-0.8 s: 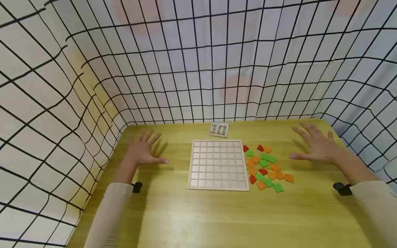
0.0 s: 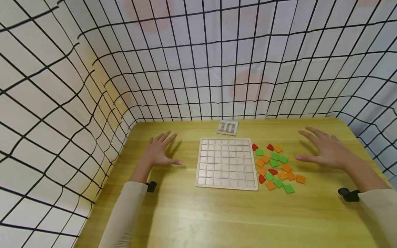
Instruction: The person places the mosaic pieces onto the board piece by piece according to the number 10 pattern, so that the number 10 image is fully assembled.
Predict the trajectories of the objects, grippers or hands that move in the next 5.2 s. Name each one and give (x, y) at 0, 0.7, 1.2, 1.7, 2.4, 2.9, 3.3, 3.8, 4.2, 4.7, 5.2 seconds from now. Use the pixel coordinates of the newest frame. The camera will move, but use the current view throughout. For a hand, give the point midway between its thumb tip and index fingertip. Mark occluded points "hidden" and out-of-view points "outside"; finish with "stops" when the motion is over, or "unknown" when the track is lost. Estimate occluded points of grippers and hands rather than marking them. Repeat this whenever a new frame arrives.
red quarter-circle tile: (270, 147) (270, 147) (270, 147) (270, 148) (264, 146) (248, 146) (240, 147) stops
left hand: (184, 148) (193, 154) (200, 161) (201, 165) (203, 166) unknown
right hand: (302, 144) (283, 145) (272, 148) (273, 148) (267, 147) (252, 148) (243, 149) (242, 148) (242, 149) (264, 145) (282, 149)

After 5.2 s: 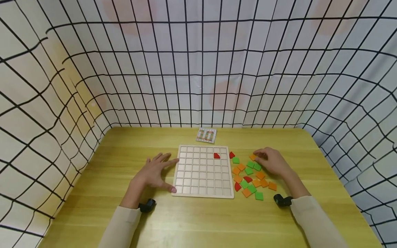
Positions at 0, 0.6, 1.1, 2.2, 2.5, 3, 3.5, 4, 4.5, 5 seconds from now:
orange square tile: (253, 157) (253, 158) (250, 154) (213, 155) stops
right hand: (258, 156) (257, 157) (254, 155) (218, 155) (216, 155) (215, 156) (222, 154) (236, 154) (240, 153) (240, 153)

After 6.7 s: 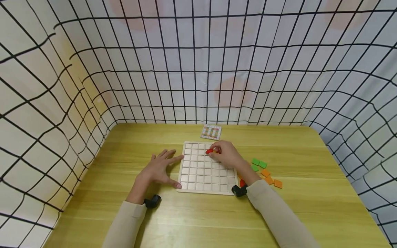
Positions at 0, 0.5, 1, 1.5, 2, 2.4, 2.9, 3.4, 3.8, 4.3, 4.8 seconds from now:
green square tile: (263, 165) (263, 165) (263, 165) (264, 164) (265, 164) (266, 164) (267, 165) (265, 160) (252, 156) (232, 155) (224, 158)
right hand: (213, 152) (212, 152) (217, 150) (241, 152) (263, 160) (270, 163) (272, 166) (269, 161) (255, 157) (237, 157) (228, 158)

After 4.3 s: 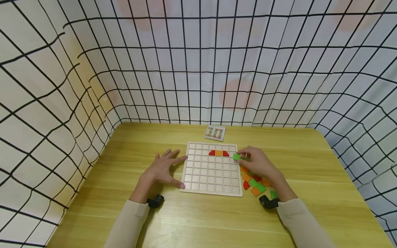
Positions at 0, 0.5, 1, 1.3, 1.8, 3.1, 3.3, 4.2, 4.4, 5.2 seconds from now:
green square tile: (236, 156) (227, 159) stops
green square tile: hidden hidden hidden hidden hidden (266, 164) (265, 162) (229, 155) (222, 156) (212, 158)
right hand: (241, 158) (232, 159) (231, 160) (233, 159) (250, 157) (269, 164) (268, 162) (232, 157) (226, 157) (216, 159)

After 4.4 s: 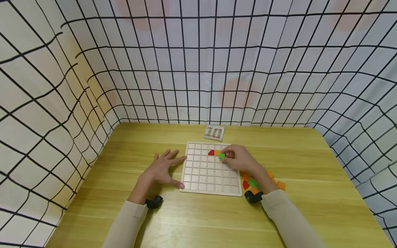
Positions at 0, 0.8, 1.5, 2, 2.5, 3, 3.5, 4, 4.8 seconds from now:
green square tile: (221, 156) (211, 158) stops
orange square tile: (250, 165) (250, 165) hidden hidden (251, 165) (254, 162) (255, 161) (250, 160) (231, 164)
right hand: (225, 157) (215, 159) (220, 157) (242, 158) (254, 161) (256, 163) (258, 162) (253, 161) (234, 165)

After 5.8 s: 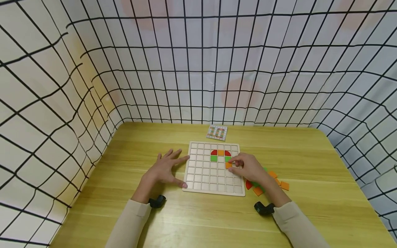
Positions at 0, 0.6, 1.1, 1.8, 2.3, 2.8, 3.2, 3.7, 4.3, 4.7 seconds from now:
orange square tile: (273, 175) hidden hidden (274, 172) (274, 172) (265, 166) (245, 161) (224, 162) (214, 164) (214, 165)
right hand: (233, 166) (251, 165) (271, 169) (278, 170) (278, 172) (268, 166) (248, 162) (228, 164) (218, 164) (218, 165)

